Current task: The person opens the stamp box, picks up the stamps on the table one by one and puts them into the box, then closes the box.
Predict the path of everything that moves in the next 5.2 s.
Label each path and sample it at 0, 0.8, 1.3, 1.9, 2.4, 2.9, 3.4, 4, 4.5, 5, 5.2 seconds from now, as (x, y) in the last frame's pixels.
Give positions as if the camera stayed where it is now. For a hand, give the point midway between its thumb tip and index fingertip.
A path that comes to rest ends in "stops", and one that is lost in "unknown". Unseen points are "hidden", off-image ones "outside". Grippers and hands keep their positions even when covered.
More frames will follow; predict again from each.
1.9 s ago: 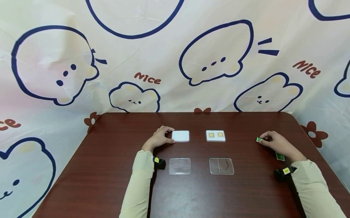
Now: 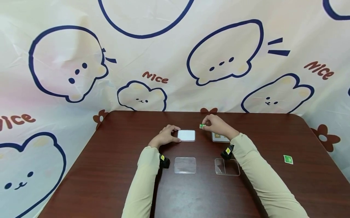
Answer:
green stamp: (202, 126) (186, 131) (182, 134) stops
right hand: (199, 127) (183, 132) (180, 135) (179, 135) (185, 132) (198, 131) (230, 133) (262, 138) (278, 149) (284, 157) (283, 159)

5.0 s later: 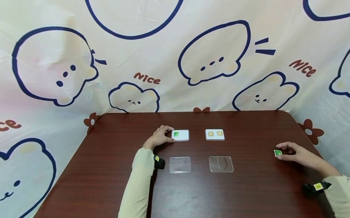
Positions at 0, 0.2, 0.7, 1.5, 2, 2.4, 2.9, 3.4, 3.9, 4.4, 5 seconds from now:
green stamp: (278, 153) (278, 153) (278, 154) (277, 153) (261, 139) (245, 128) (224, 123) (202, 124) (191, 129) (185, 133) (184, 135)
right hand: (274, 152) (273, 154) (274, 155) (272, 154) (257, 139) (242, 128) (221, 124) (200, 125) (188, 130) (182, 134) (180, 135)

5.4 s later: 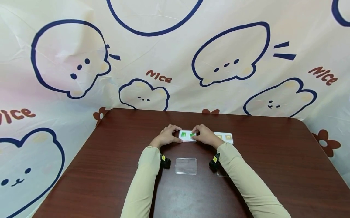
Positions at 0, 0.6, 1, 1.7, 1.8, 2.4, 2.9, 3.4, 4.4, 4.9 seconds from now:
clear plastic box lid: (186, 167) (186, 167) (186, 167) (186, 167) (186, 166) (187, 162) (190, 146) (188, 137) stops
right hand: (188, 136) (188, 139) (188, 154) (187, 166) (188, 166) (189, 162) (190, 146) (189, 136) stops

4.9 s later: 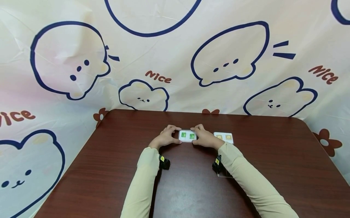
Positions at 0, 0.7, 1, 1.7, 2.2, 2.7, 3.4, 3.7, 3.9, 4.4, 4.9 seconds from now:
clear plastic box lid: (224, 173) (224, 173) (224, 173) (224, 173) (224, 173) (236, 170) (237, 169) (238, 160) (237, 154) (230, 140) (228, 138)
left hand: (178, 136) (179, 136) (179, 133) (192, 125) (210, 129) (215, 134) (214, 136) stops
right hand: (188, 134) (188, 135) (188, 134) (209, 142) (230, 161) (231, 167) (233, 167) (234, 159) (234, 154) (229, 140) (227, 137)

